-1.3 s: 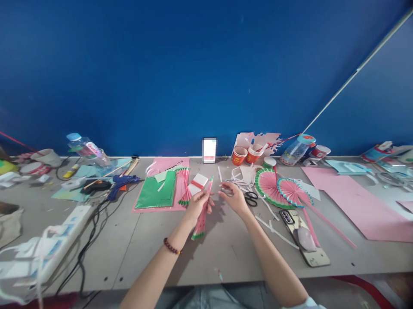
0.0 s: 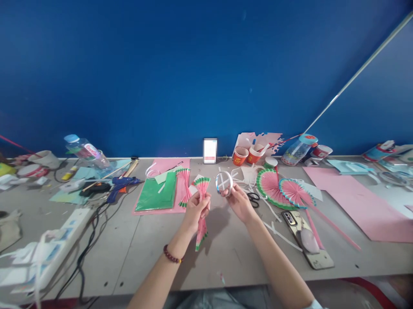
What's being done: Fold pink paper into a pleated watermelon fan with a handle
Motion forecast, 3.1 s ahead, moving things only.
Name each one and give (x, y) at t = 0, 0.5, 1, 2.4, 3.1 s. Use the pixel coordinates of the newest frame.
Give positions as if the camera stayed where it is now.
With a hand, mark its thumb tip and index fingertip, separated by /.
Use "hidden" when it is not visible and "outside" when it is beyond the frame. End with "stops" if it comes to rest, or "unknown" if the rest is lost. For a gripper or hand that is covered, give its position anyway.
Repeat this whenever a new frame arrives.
white tape roll: (224, 183) (210, 197) (213, 195) (216, 207) (219, 212)
left hand: (210, 196)/(209, 198) (212, 198)/(208, 200) (214, 205)/(216, 204) (217, 204)/(215, 198) (216, 205)/(213, 201)
right hand: (232, 189)/(230, 190) (215, 202)/(212, 201) (219, 196)/(218, 192) (221, 198)/(219, 198) (220, 198)/(215, 196)

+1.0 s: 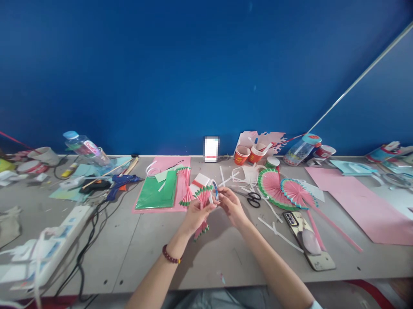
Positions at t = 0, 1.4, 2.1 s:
white tape roll: (214, 194) (217, 207) (220, 212)

